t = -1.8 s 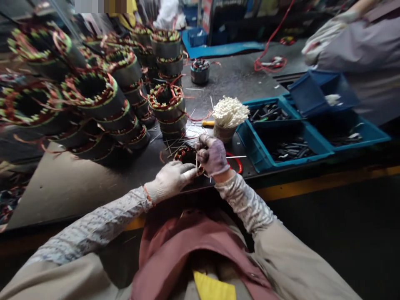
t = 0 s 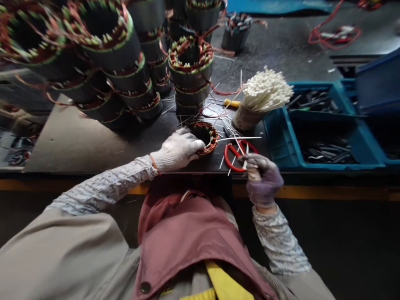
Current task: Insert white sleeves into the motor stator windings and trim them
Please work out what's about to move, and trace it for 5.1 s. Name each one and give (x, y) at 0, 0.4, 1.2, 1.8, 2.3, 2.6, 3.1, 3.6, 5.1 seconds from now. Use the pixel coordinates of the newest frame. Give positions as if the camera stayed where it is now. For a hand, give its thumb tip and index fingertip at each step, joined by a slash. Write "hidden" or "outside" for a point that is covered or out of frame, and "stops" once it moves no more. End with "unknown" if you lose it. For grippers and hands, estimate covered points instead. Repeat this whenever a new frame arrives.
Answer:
copper-wound motor stator: (202, 139) (200, 137) (199, 137) (198, 136) (198, 134) (197, 133) (197, 136) (198, 141) (193, 145)
red-handled scissors: (238, 152) (238, 152) (238, 152) (238, 152) (238, 152) (238, 152) (238, 152) (238, 152) (236, 163)
thin white sleeve: (241, 138) (239, 131) (238, 130) (236, 133) (238, 130) (236, 130) (236, 131) (237, 145) hidden
thin white sleeve: (241, 152) (227, 160) (201, 159) (201, 137) (203, 152) (203, 154) (205, 164) (215, 166) hidden
left hand: (200, 156)/(202, 150) (197, 154)/(202, 139) (199, 153)/(203, 135) (199, 146)/(200, 132) (201, 148)/(205, 148) (200, 148)/(206, 148) (200, 146)/(206, 141) (197, 156)/(200, 139) (190, 162)/(193, 153)
right hand: (245, 161)/(247, 161) (238, 187)/(243, 185) (206, 175)/(207, 175) (198, 165)/(196, 165) (201, 153)/(202, 156) (201, 154)/(202, 158) (209, 176)/(210, 180) (249, 146)/(239, 142) (231, 158)/(229, 144)

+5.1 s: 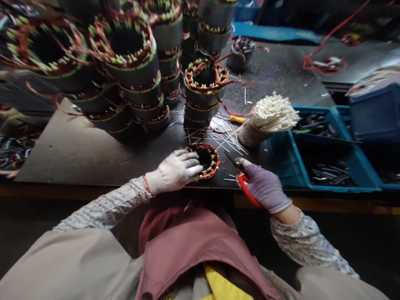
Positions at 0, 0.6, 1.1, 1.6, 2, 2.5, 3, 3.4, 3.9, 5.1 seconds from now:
copper-wound motor stator: (203, 162) (201, 162) (183, 167) (110, 156) (88, 146) stops
copper-wound motor stator: (205, 82) (205, 82) (205, 82) (205, 82) (205, 82) (218, 75) (204, 156) (202, 158) (204, 158) (206, 155)
red-handled scissors: (244, 181) (238, 165) (243, 159) stops
thin white sleeve: hidden hidden hidden hidden hidden hidden hidden (300, 115) hidden (213, 174)
left hand: (199, 178)/(203, 170) (192, 170)/(192, 171) (168, 174)/(169, 166) (109, 173)/(112, 161) (141, 147)/(152, 120) (224, 95)/(233, 54) (193, 171)/(208, 170) (201, 177)/(203, 166) (195, 176)/(204, 161) (211, 169)/(216, 169)
right hand: (238, 175)/(236, 161) (235, 167)/(238, 151) (184, 181)/(180, 173) (200, 175)/(194, 169) (229, 167)/(223, 163) (268, 159)/(266, 147) (264, 120)/(268, 120) (320, 110)/(306, 105) unknown

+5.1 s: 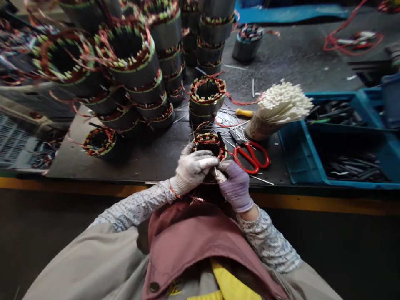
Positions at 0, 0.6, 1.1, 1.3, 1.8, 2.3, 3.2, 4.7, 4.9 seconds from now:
copper-wound motor stator: (208, 150) (210, 154) (211, 151) (214, 147) (210, 153) (211, 156) (214, 156) (216, 151) (216, 151)
thin white sleeve: (216, 169) (214, 180) (213, 164) (229, 187) (240, 188) (248, 186) (257, 172) (261, 163) (261, 165)
thin white sleeve: hidden hidden hidden hidden hidden hidden (274, 138) (219, 174) (222, 169)
left hand: (214, 164)/(218, 164) (211, 169)/(218, 160) (197, 166)/(203, 163) (195, 152)/(208, 157) (202, 170)/(208, 167) (204, 172)/(211, 170) (210, 172)/(220, 160) (217, 166)/(220, 168) (214, 166)/(220, 168)
right hand: (214, 167)/(214, 167) (227, 178)/(228, 192) (215, 172)/(207, 161) (233, 159)/(226, 151) (282, 114)/(279, 116) (329, 100)/(310, 102) (273, 179)/(266, 170) (215, 170)/(215, 175) (215, 167)/(220, 169)

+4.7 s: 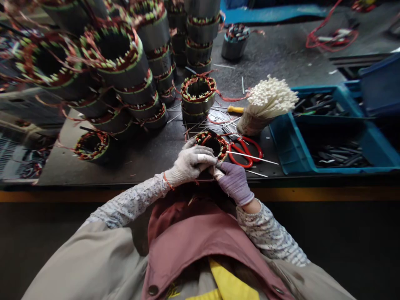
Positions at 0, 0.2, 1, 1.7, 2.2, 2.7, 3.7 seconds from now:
thin white sleeve: (253, 157) (253, 158) (246, 162) hidden hidden hidden hidden
thin white sleeve: (214, 170) (216, 166) (217, 179) (249, 152) (253, 139) stops
thin white sleeve: hidden hidden hidden hidden (222, 185) (221, 184) (217, 169)
left hand: (212, 162)/(215, 164) (209, 163)/(215, 164) (192, 160)/(199, 159) (202, 168)/(208, 161) (211, 166)/(214, 160) (210, 166)/(216, 153) (214, 162)/(216, 160)
right hand: (210, 167)/(211, 172) (210, 164)/(215, 165) unknown

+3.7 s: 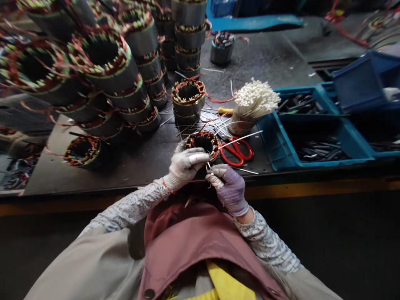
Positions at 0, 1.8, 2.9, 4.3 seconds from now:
copper-wound motor stator: (202, 148) (205, 150) (186, 158) (179, 151)
red-handled scissors: (234, 149) (234, 149) (224, 184) (232, 170)
thin white sleeve: (241, 138) (235, 169) (223, 138) (211, 133)
left hand: (206, 161)/(209, 160) (195, 170)/(214, 157) (194, 174)/(195, 164) (185, 177)/(193, 162)
right hand: (210, 174)/(209, 174) (266, 154)/(257, 151) (223, 182)/(220, 168) (226, 167)/(223, 154)

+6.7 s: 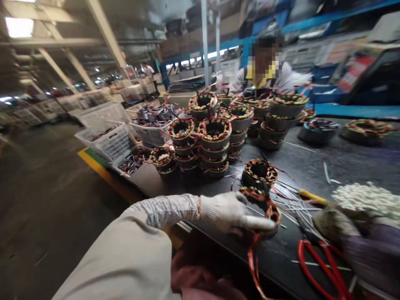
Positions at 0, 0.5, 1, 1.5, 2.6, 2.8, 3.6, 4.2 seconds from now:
copper-wound motor stator: (258, 212) (242, 218) (248, 214) (251, 214) (249, 215) (250, 214) (252, 212) (254, 220)
thin white sleeve: hidden hidden (303, 252) (253, 259) (255, 239) (256, 241) (278, 262) (298, 282)
left hand: (245, 234)/(270, 227) (236, 241)/(244, 222) (247, 237)/(248, 231) (245, 234)/(256, 221) (251, 231)/(255, 233) (251, 232)/(255, 233) (252, 238)/(263, 237) (239, 220)/(255, 231)

